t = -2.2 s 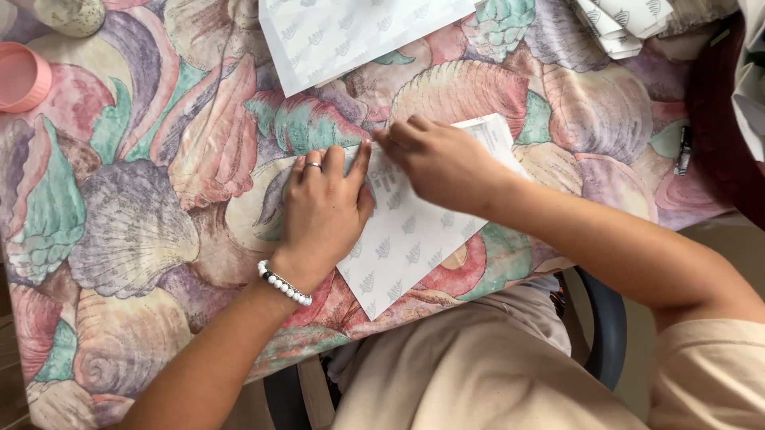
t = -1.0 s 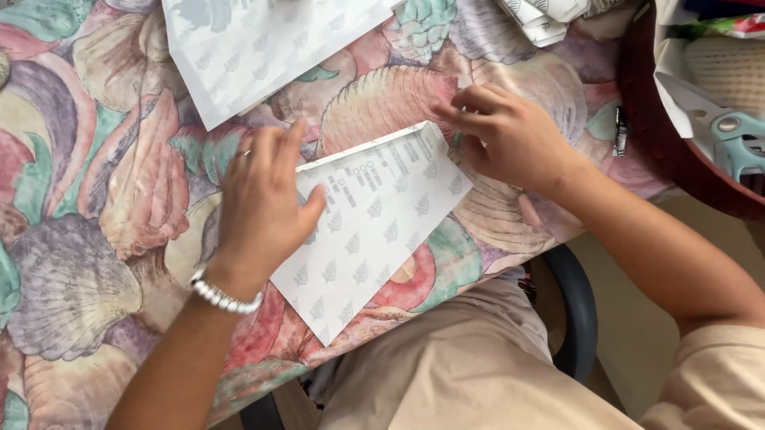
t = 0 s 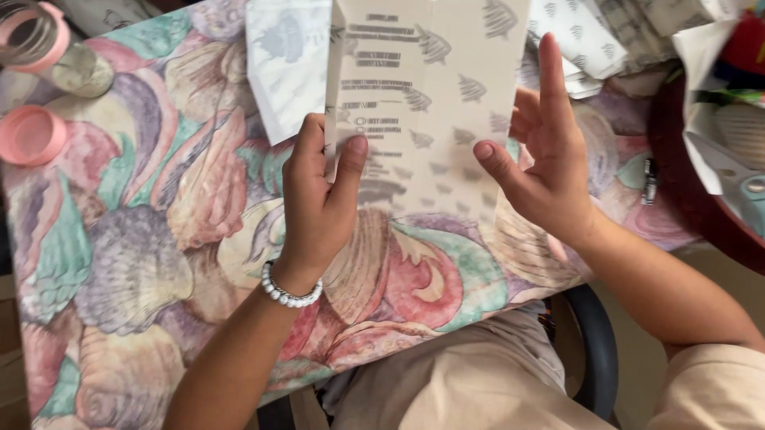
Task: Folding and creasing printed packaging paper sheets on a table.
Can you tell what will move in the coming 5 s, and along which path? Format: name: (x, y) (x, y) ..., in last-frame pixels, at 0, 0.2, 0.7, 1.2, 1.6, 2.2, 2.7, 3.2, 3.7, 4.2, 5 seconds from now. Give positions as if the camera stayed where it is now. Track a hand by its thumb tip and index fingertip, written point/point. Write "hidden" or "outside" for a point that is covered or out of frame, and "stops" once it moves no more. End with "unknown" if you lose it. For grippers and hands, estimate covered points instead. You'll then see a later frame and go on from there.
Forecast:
white leaf-printed paper sheet: (421, 107) (383, 102) (383, 155) (431, 217) (425, 203) (467, 221) (451, 222) (447, 224) (444, 223) (441, 224) (451, 224)
left hand: (358, 137)/(347, 151) (326, 144)/(321, 155) (274, 227)/(289, 165) (330, 210)/(335, 207) (322, 203)/(328, 202) (354, 273)/(361, 260) (357, 273)/(360, 259) (358, 277)/(365, 268) (355, 275)/(364, 271) (358, 278)/(367, 272) (363, 268)/(374, 268)
right hand: (480, 142)/(557, 43) (447, 146)/(494, 57) (474, 164)/(452, 97) (420, 175)/(391, 176) (394, 285)/(391, 271) (394, 306)/(394, 279) (408, 290)/(404, 277) (398, 273)/(400, 266) (434, 260)/(434, 262) (446, 258)/(448, 261) (449, 258)/(449, 261)

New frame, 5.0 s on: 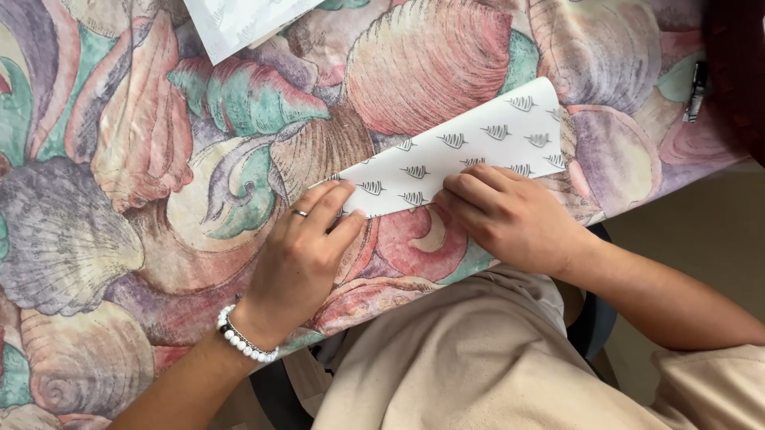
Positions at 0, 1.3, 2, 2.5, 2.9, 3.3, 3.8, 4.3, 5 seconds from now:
white leaf-printed paper sheet: (452, 155) (449, 152) (455, 154) (446, 147) (433, 168) (441, 157) (439, 156) (444, 154) (445, 150)
left hand: (346, 217)/(360, 216) (355, 224)/(370, 207) (350, 225)/(370, 210) (344, 234)/(371, 212) (351, 249)/(367, 216) (335, 237)/(383, 208) (358, 230)/(391, 195) (341, 234)/(388, 198) (363, 212)/(413, 169)
right hand: (452, 199)/(451, 202) (448, 206)/(436, 194) (499, 193)/(483, 184) (403, 200)/(371, 156) (427, 163)/(422, 141) (543, 98)/(543, 89) (498, 191)/(491, 181) (508, 191)/(499, 179) (514, 191)/(503, 182)

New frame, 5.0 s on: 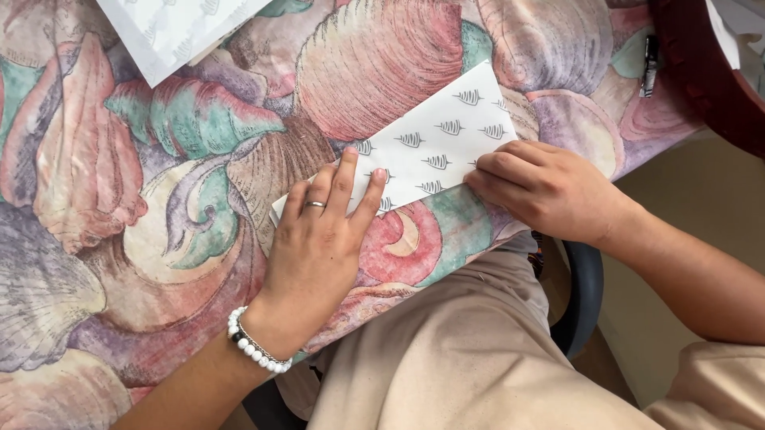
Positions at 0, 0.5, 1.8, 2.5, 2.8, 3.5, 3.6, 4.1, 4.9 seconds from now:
white leaf-printed paper sheet: (409, 149) (404, 139) (404, 148) (400, 159) (408, 146) outside outside outside outside
thin bunch of white printed paper sheets: (173, 26) (173, 26) (173, 26) (173, 26) (173, 26) (173, 26) (173, 26) (173, 26) outside
left hand: (333, 222)/(379, 172) (338, 228)/(381, 173) (347, 219)/(383, 193) (296, 206)/(313, 206) (365, 174)/(355, 142) (382, 39)/(363, 54) (381, 13)/(360, 31) (210, 10)/outside outside
right hand: (482, 184)/(471, 175) (387, 189)/(370, 143) (445, 191)/(423, 145) (493, 99)/(487, 71) (509, 93)/(503, 48) outside outside outside outside

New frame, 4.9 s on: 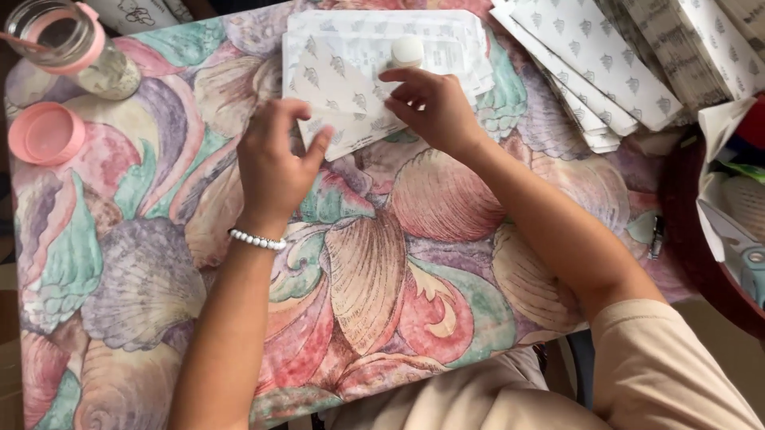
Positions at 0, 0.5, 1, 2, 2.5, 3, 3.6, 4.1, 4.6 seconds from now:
thin bunch of white printed paper sheets: (377, 72) (377, 73) (383, 62) (371, 68) (334, 139) (304, 142) (347, 159) (352, 156) (359, 176)
small white bottle: (406, 53) (406, 53) (406, 53) (406, 53) (394, 83) (414, 58) stops
left hand: (329, 128)/(304, 113) (326, 147)/(330, 148) (335, 139)/(299, 129) (291, 118)/(274, 114) (288, 131)/(289, 124) (232, 153)/(226, 130) (269, 177)/(251, 155) (276, 190)/(265, 165) (280, 203)/(274, 176)
right hand: (390, 103)/(385, 81) (366, 147)/(364, 143) (373, 121)/(375, 121) (377, 110)/(362, 94) (348, 142)/(343, 124) (405, 116)/(433, 14) (436, 175)/(479, 87) (455, 175)/(481, 96) (458, 165)/(476, 105)

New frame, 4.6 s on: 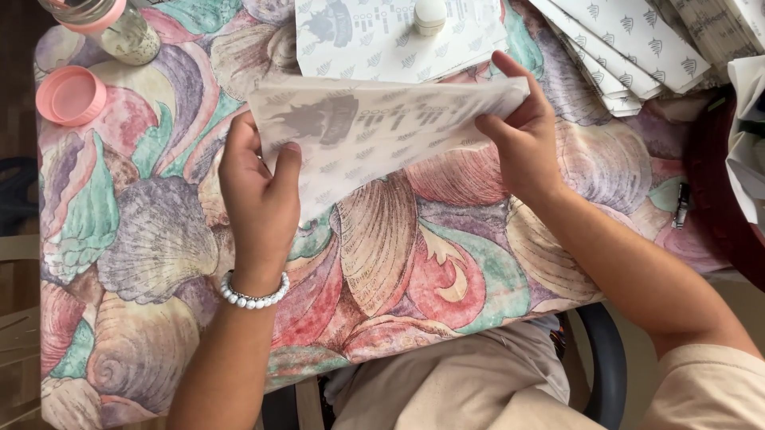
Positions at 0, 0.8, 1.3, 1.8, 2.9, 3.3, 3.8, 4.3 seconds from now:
thin bunch of white printed paper sheets: (371, 129) (363, 127) (365, 124) (369, 129) (369, 110) (368, 114) (366, 121) (437, 234)
left hand: (291, 146)/(286, 117) (279, 144)/(277, 117) (279, 144)/(275, 132) (276, 146)/(275, 137) (284, 147)/(280, 134) (285, 150)/(281, 138) (299, 166)/(295, 166) (355, 184)/(355, 161)
right hand: (471, 121)/(491, 58) (467, 138)/(468, 87) (456, 130)/(457, 99) (457, 128)/(462, 100) (442, 61)/(457, 50) (399, 65)/(399, 58) (418, 65)/(414, 76) (427, 158)/(426, 168)

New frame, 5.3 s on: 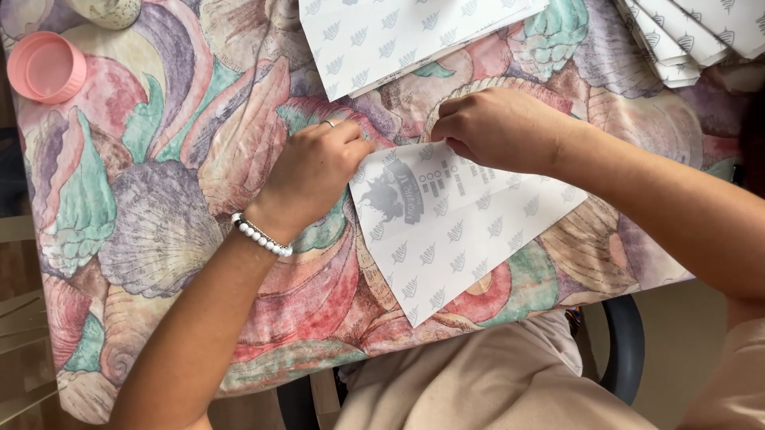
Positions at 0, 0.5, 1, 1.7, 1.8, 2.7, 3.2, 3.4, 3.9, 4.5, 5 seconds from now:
left hand: (359, 151)/(359, 160) (367, 160)/(375, 160) (349, 163)/(356, 160) (374, 181)/(395, 144) (374, 182)/(395, 147) (369, 165)/(375, 158) (346, 174)/(352, 170) (352, 182)/(365, 170) (389, 184)/(404, 154) (395, 188)/(406, 148) (395, 190)/(420, 148)
right hand: (449, 145)/(445, 144) (447, 153)/(442, 156) (444, 154)/(421, 153) (446, 152)/(419, 150) (447, 149)/(425, 148) (447, 153)/(414, 154) (450, 154)/(412, 154) (452, 154)/(413, 155) (469, 139)/(461, 145) (512, 137)/(485, 143) (514, 147)/(471, 143)

